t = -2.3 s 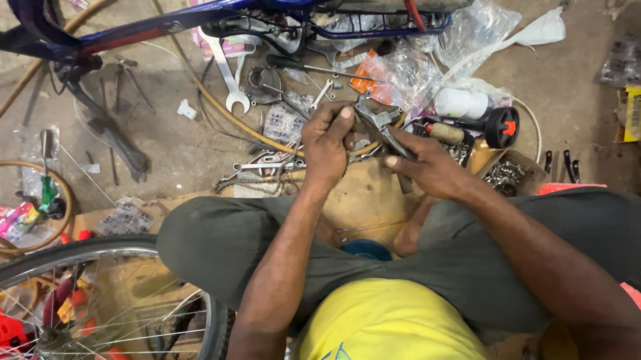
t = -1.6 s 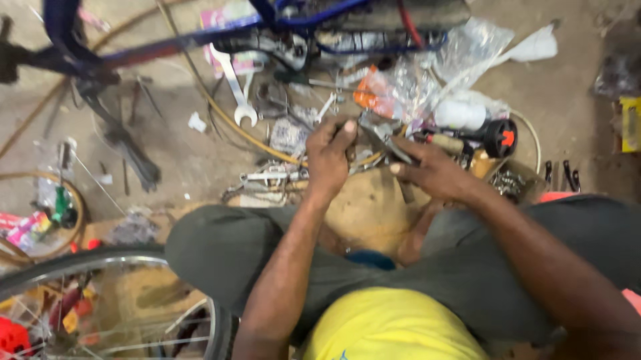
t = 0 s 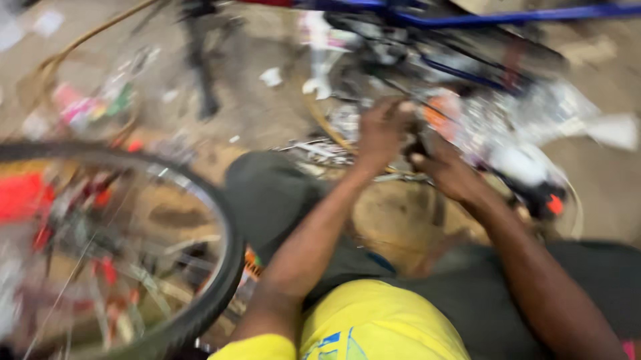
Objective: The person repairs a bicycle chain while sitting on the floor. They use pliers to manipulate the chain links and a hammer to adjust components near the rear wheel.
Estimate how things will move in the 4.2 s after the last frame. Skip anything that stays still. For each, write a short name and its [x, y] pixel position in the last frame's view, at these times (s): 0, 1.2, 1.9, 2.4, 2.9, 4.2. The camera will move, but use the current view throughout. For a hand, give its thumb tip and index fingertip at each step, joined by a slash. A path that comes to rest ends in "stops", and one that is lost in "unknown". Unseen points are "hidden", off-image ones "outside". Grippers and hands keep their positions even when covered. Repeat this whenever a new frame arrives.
metal pliers: [421, 135] [437, 114] [454, 140] [443, 147] [434, 152] [436, 146]
bicycle chain: hidden hidden [448, 125] [440, 133] [429, 146] [434, 138]
left hand: [403, 111]/[405, 99] [415, 95]/[414, 86] [446, 116]/[448, 124] [443, 122]/[435, 127] [441, 121]/[435, 127] [432, 141]/[431, 135]
right hand: [417, 160]/[412, 147] [424, 137]/[414, 123] [453, 161]/[451, 133] [449, 167]/[456, 128] [431, 183]/[430, 159] [438, 166]/[436, 155]

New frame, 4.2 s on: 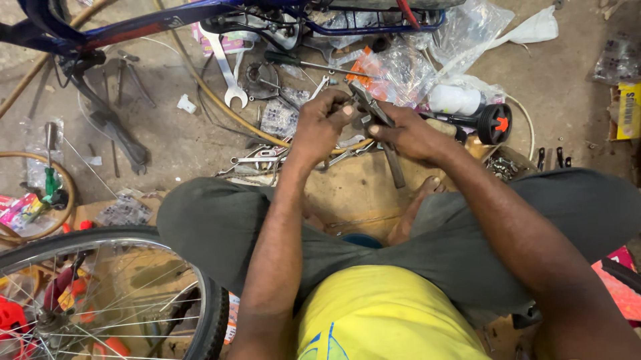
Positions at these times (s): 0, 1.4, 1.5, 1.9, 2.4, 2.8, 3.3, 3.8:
metal pliers: [372, 106] [367, 101] [369, 102] [364, 94] [354, 83] [379, 121] [389, 157] [389, 157]
bicycle chain: [355, 106] [346, 95] [348, 94] [343, 83] [337, 75] [334, 87] [359, 112] [347, 95]
left hand: [353, 111]/[351, 104] [346, 102]/[349, 93] [346, 101]/[349, 92] [345, 86]/[343, 81] [337, 76]/[335, 74] [338, 85]/[337, 81] [357, 109]/[354, 103] [345, 102]/[341, 99]
right hand: [370, 132]/[366, 121] [368, 122]/[369, 109] [368, 123]/[370, 111] [366, 114]/[366, 102] [361, 104]/[363, 92] [372, 123]/[375, 110] [373, 98]/[369, 91] [354, 88]/[352, 82]

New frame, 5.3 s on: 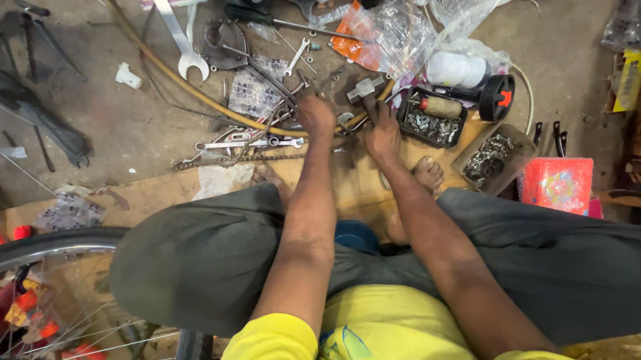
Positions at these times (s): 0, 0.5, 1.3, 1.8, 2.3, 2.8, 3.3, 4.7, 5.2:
wooden-handled hammer: [371, 105] [370, 100] [368, 92] [344, 86] [362, 76] [361, 75] [360, 65] [373, 65] [373, 55]
left hand: [319, 96]/[316, 95] [321, 94]/[315, 93] [317, 94]/[319, 98] [325, 99]/[320, 100] [320, 96]/[319, 97] [314, 95]/[315, 97] [318, 99]/[317, 101] [324, 103]/[320, 104] [324, 91]/[319, 82]
right hand: [371, 121]/[374, 99] [337, 99]/[341, 83] [367, 111]/[380, 93] [352, 100]/[355, 84] [362, 92]/[367, 76] [364, 92]/[372, 70] [363, 84]/[368, 65] [364, 86]/[367, 72] [343, 81]/[340, 72]

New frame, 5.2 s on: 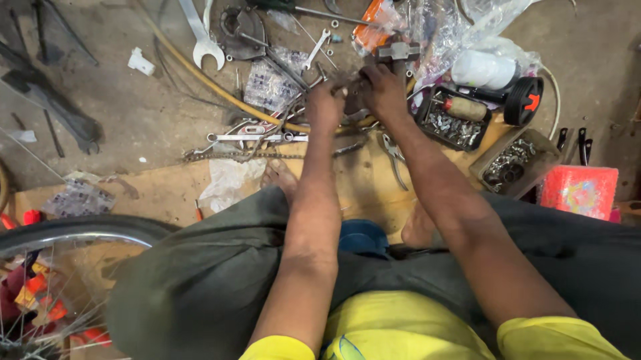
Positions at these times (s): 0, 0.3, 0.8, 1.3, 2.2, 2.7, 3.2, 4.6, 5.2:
wooden-handled hammer: [400, 62] [400, 62] [404, 68] [389, 80] [373, 76] [398, 76] [404, 107] [404, 107] [397, 81]
left hand: [344, 92]/[339, 81] [336, 92]/[332, 89] [330, 81]/[332, 81] [331, 82]/[329, 81] [330, 83]/[328, 82] [329, 81]/[328, 84] [333, 87]/[331, 88] stops
right hand: [365, 84]/[364, 74] [371, 75]/[369, 61] [389, 85]/[416, 66] [386, 99]/[397, 78] [372, 93]/[382, 76] [374, 97]/[372, 79] [360, 102]/[361, 94] [366, 75]/[356, 46] [385, 94]/[393, 65]

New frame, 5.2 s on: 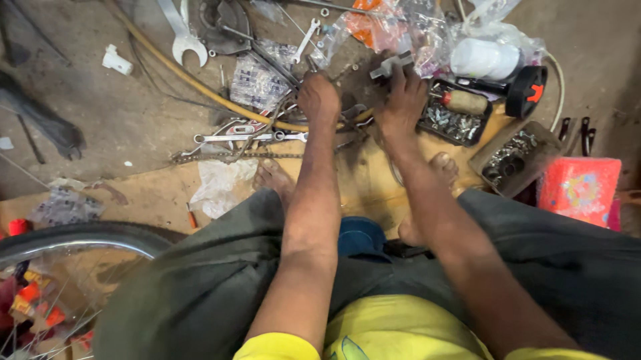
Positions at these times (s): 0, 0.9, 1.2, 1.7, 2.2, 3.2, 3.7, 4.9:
wooden-handled hammer: [394, 76] [369, 83] [389, 101] [390, 102] [388, 137] stops
bicycle chain: [346, 72] [346, 77] [346, 70] [364, 80] [429, 80] [465, 94] [458, 84] [534, 102]
left hand: [331, 83]/[326, 80] [330, 84]/[325, 84] [330, 83]/[324, 80] [363, 84]/[357, 73] [429, 70]/[426, 56] [462, 90]/[460, 89] [452, 85]/[458, 76] [525, 121]/[517, 116]
right hand: [382, 90]/[390, 60] [368, 88]/[371, 79] [390, 88]/[387, 90] [386, 91]/[392, 80] [461, 68]/[456, 37] [490, 76]/[486, 70] [486, 66]/[482, 63] [557, 81]/[553, 66]

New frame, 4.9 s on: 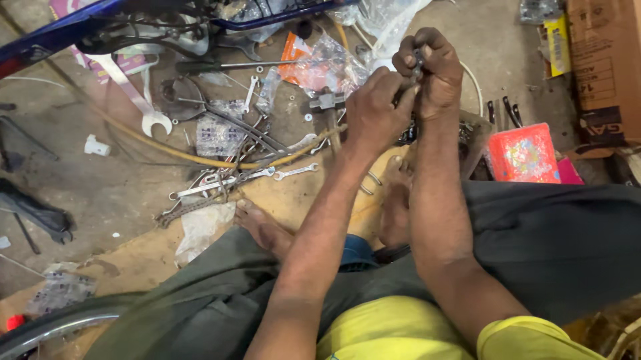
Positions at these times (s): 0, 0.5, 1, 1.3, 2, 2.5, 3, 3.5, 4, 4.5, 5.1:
wooden-handled hammer: [332, 122] [332, 122] [332, 122] [332, 122] [332, 122] [332, 122] [332, 122] [332, 122] [299, 100] [295, 111] [289, 98]
bicycle chain: [415, 72] [381, 63] [301, 111] [290, 105] [291, 105] [284, 104] [284, 104] [284, 104] [292, 104] stops
left hand: [413, 88]/[405, 86] [381, 78]/[377, 77] [290, 118]/[286, 108] [284, 118]/[283, 111] [279, 117]/[278, 108] [276, 120]/[273, 107] [282, 118]/[275, 107] [282, 120]/[276, 109] [290, 117]/[279, 109] [286, 116]/[282, 110] [283, 112]/[276, 106]
right hand: [424, 52]/[418, 43] [392, 48]/[385, 44] [306, 96]/[305, 96] [293, 92]/[288, 87] [293, 100]/[292, 93] [292, 98]/[288, 90] [292, 99]/[285, 92] [295, 100]/[279, 84] [328, 130]/[324, 101] [325, 135]/[332, 121] [320, 119]/[327, 101]

